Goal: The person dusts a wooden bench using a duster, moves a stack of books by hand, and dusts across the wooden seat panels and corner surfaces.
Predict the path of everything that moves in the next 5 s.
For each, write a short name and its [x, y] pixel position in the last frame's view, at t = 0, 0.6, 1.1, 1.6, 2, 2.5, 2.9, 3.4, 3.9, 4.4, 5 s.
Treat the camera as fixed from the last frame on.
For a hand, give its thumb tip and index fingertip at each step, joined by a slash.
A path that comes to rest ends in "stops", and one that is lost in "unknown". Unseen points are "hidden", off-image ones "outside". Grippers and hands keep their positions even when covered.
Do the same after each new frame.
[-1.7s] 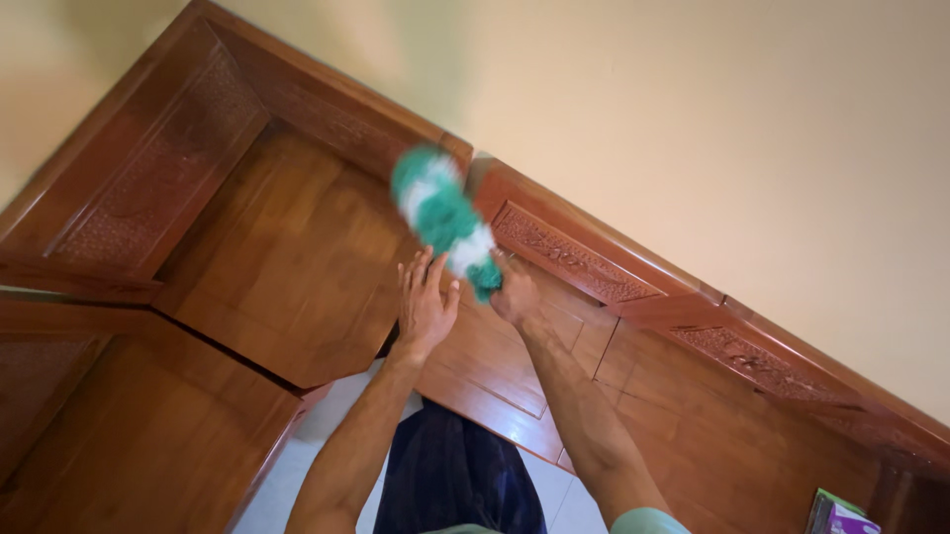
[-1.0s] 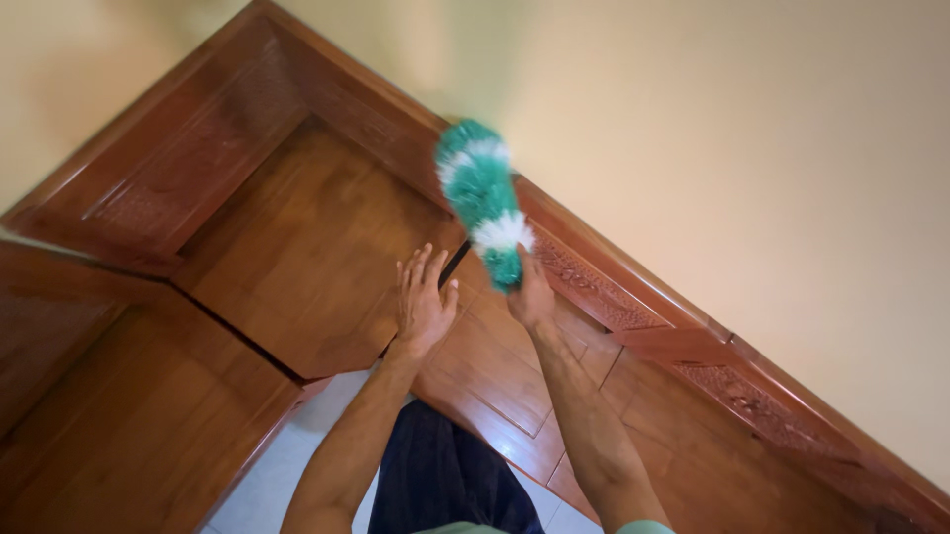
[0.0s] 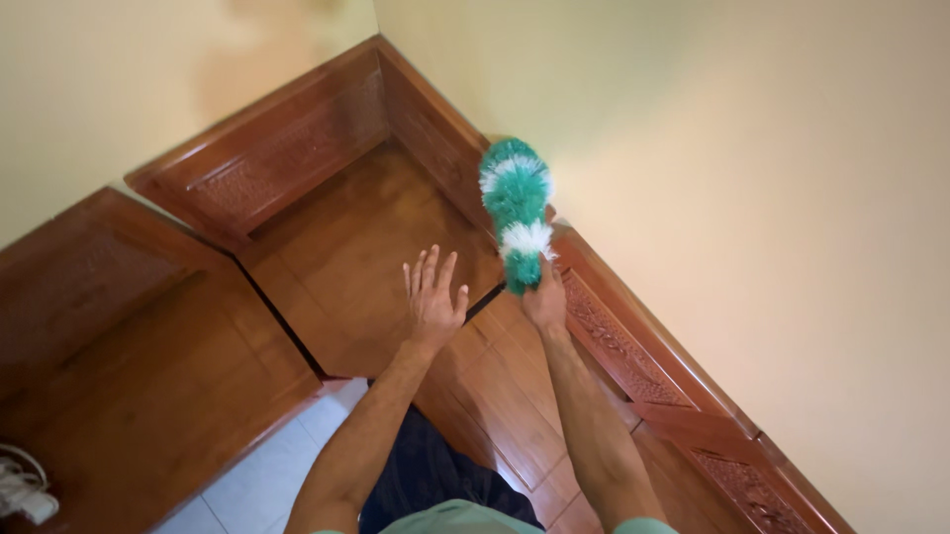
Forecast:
green and white fluffy duster: [520, 215] [530, 204] [555, 185] [578, 178] [588, 151] [503, 173] [481, 168] [391, 197] [368, 212] [287, 272] [352, 205]
left hand: [464, 286]/[452, 252] [477, 281]/[463, 245] [509, 270]/[498, 232] [518, 261]/[507, 224] [514, 261]/[505, 225] [487, 254]/[473, 221] [444, 258]/[425, 228] [348, 281]/[321, 255] [292, 299]/[264, 275] [292, 298]/[268, 274] [317, 278]/[289, 252]
right hand: [529, 284]/[542, 252] [533, 274]/[548, 244] [555, 252]/[570, 222] [572, 248]/[590, 216] [578, 228]/[598, 194] [535, 237]/[540, 207] [491, 236]/[498, 201] [408, 260]/[414, 222] [385, 279]/[387, 249] [357, 330]/[349, 306] [394, 270]/[389, 247]

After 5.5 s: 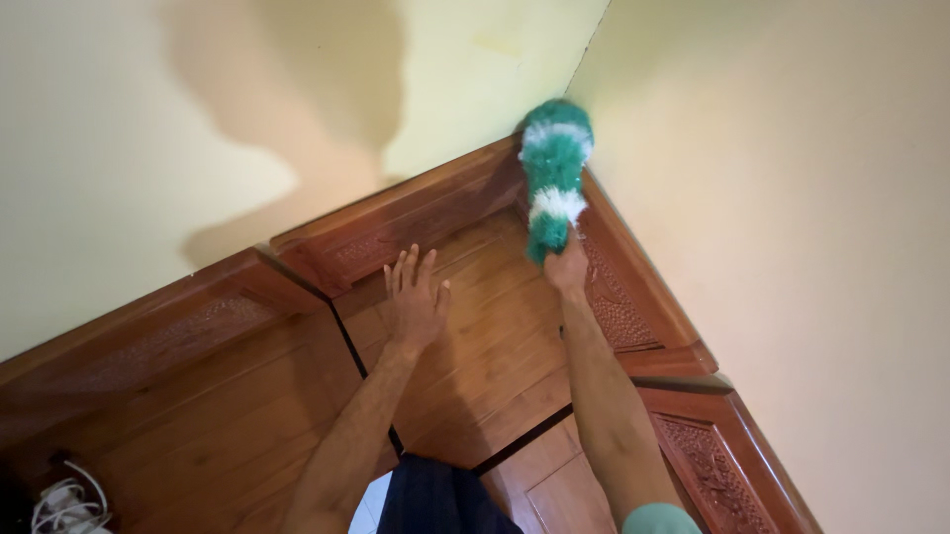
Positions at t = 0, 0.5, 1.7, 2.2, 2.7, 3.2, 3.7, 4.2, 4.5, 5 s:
green and white fluffy duster: [555, 181] [598, 182] [512, 260] [485, 265] [464, 288] [375, 339] [449, 314] [355, 319] [431, 311] [396, 261]
left hand: [444, 283]/[430, 252] [494, 277]/[483, 245] [490, 299]/[480, 268] [439, 293]/[428, 261] [396, 317]/[386, 287] [369, 341]/[362, 315] [354, 344]/[350, 318] [358, 355]/[352, 325] [353, 345]/[347, 321] [345, 352]/[339, 328]
right hand: [553, 246]/[569, 218] [594, 249]/[607, 225] [527, 328]/[534, 309] [496, 334]/[510, 301] [466, 349]/[481, 321] [410, 394]/[406, 369] [435, 377]/[458, 362] [377, 389]/[386, 369] [410, 387]/[432, 369] [397, 321]/[402, 319]

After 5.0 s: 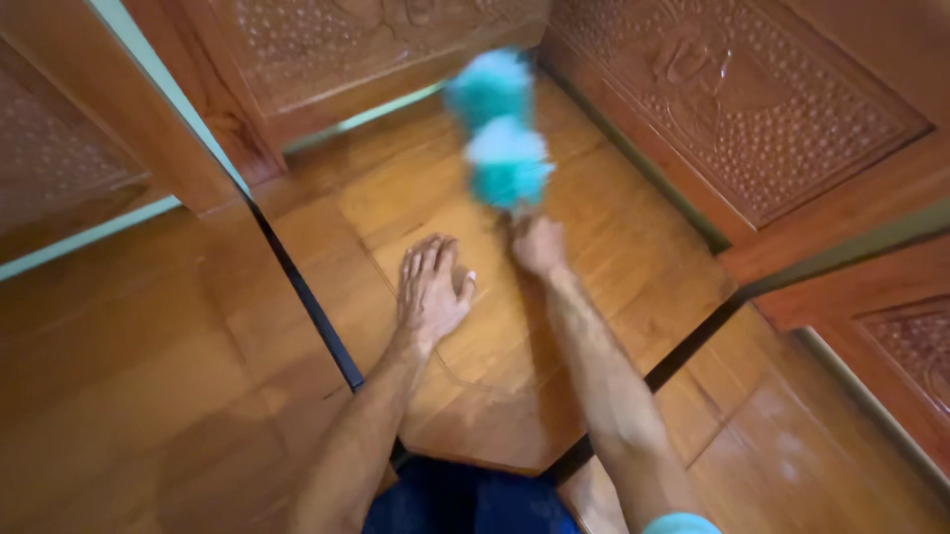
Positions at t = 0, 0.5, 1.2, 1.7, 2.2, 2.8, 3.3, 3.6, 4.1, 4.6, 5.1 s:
green and white fluffy duster: [502, 133] [464, 155] [418, 173] [393, 210] [316, 265] [455, 238] [472, 264] [505, 266] [558, 268] [568, 273] [458, 256]
left hand: [471, 275]/[453, 239] [460, 269]/[445, 240] [351, 314]/[346, 296] [353, 324]/[339, 297] [360, 326]/[341, 295] [362, 327]/[345, 296] [373, 329]/[358, 301] [418, 339]/[405, 308] [454, 346]/[445, 316] stops
right hand: [517, 225]/[519, 223] [496, 244]/[498, 241] [460, 283]/[453, 264] [429, 306]/[426, 284] [418, 343]/[407, 318] [472, 354]/[470, 329] [499, 379]/[495, 354] [536, 387]/[533, 364] [560, 393]/[562, 369] [568, 401]/[574, 370] [522, 363]/[519, 335]

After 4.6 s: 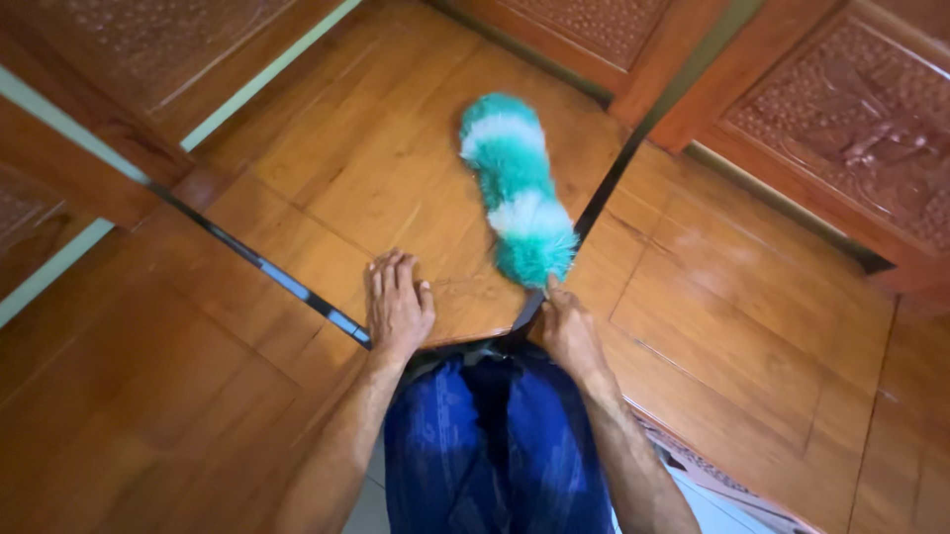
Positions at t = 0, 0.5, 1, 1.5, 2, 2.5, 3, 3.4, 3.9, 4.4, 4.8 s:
green and white fluffy duster: [520, 196] [411, 199] [476, 212] [465, 156] [522, 123] [529, 151] [626, 177] [645, 202] [631, 224] [571, 249] [562, 265]
left hand: [426, 284]/[412, 257] [431, 288]/[409, 255] [452, 285]/[437, 259] [499, 249]/[476, 222] [489, 257]/[466, 226] [503, 261]/[484, 235] [534, 270]/[516, 244] [542, 278]/[528, 251] [546, 280]/[535, 253] [557, 286]/[549, 258] [547, 292]/[536, 261]
right hand: [542, 313]/[542, 285] [494, 289]/[486, 264] [544, 307]/[528, 282] [522, 254]/[519, 222] [522, 217]/[527, 194] [559, 247]/[562, 222] [623, 279]/[627, 258] [641, 307]/[631, 302] [638, 337]/[641, 311] [617, 373]/[617, 344] [612, 392]/[611, 360]

